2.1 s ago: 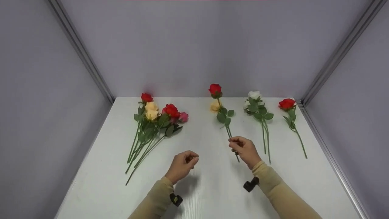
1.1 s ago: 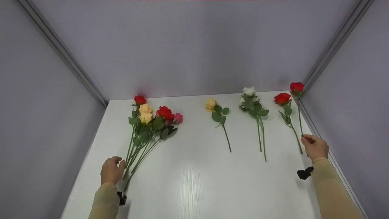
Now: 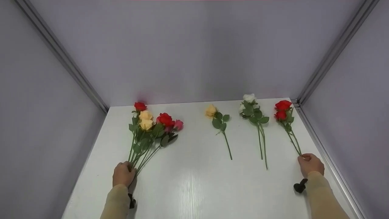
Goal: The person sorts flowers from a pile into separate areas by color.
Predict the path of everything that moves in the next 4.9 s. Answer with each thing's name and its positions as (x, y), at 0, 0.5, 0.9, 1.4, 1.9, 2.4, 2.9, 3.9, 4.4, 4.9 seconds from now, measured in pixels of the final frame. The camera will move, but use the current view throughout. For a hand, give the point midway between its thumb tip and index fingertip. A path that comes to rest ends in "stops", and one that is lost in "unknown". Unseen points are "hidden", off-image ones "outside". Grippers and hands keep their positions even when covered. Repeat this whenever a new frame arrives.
pink rose: (158, 148) (158, 148) (158, 149) (156, 145) (161, 142) (184, 129) (198, 128) (191, 128) (195, 134) (191, 135)
left hand: (133, 168) (140, 168) (139, 167) (134, 163) (140, 160) (170, 152) (191, 155) (194, 171) (193, 171) (189, 172)
right hand: (300, 157) (300, 157) (299, 157) (299, 157) (303, 154) (247, 144) (199, 150) (190, 141) (193, 150) (190, 149)

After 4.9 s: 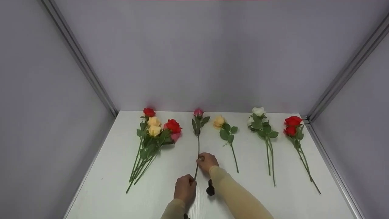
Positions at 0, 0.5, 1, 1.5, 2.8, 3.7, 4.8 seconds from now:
large red rose: (159, 146) (159, 146) (159, 146) (159, 146) (160, 146) (179, 152) (208, 144)
left hand: (194, 182) (192, 182) (191, 181) (182, 179) (145, 175) (184, 176) (137, 168)
right hand: (196, 159) (196, 163) (196, 163) (196, 164) (193, 169) (180, 167) (218, 165)

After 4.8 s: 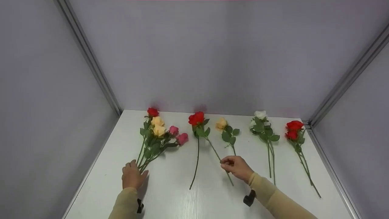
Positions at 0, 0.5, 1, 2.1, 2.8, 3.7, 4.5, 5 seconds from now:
large red rose: (211, 144) (252, 137) (297, 143) (313, 160) (309, 160) stops
right hand: (220, 165) (265, 158) (303, 164) (317, 180) (313, 180) stops

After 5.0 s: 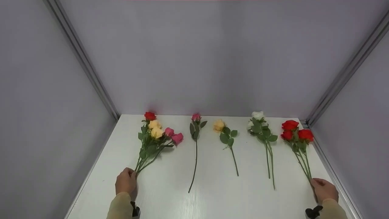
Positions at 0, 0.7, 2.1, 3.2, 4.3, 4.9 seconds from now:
yellow rose: (146, 153) (143, 149) (147, 144) (220, 148) (224, 150) (232, 146)
left hand: (133, 173) (130, 167) (144, 161) (215, 167) (219, 173) (201, 176)
right hand: (313, 180) (313, 179) (301, 166) (220, 159) (218, 161) (229, 157)

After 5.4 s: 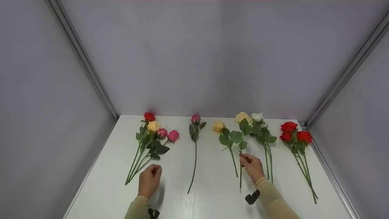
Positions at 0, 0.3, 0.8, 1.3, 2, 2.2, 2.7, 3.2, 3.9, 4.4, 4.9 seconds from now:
yellow rose: (241, 147) (242, 146) (235, 146) (232, 149) stops
left hand: (160, 169) (142, 164) (132, 166) (132, 169) (132, 171) (131, 171) (133, 172) (132, 173) (128, 166) (133, 164) (137, 159)
right hand: (239, 156) (240, 155) (235, 153) (232, 156) (231, 162) (231, 162) (231, 162) (231, 162) (232, 161) (233, 160) (237, 153)

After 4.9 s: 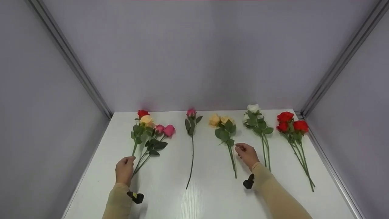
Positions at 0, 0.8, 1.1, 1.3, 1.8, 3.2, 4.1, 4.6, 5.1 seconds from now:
yellow rose: (136, 144) (164, 141) (186, 139) (199, 139) (212, 145) (224, 141) (228, 137) stops
left hand: (133, 157) (164, 153) (184, 158) (193, 162) (206, 167) (189, 172) (139, 163) (137, 164) (136, 168)
right hand: (235, 146) (227, 142) (218, 143) (215, 144) (210, 147) (224, 145) (229, 136) (230, 145) (229, 150)

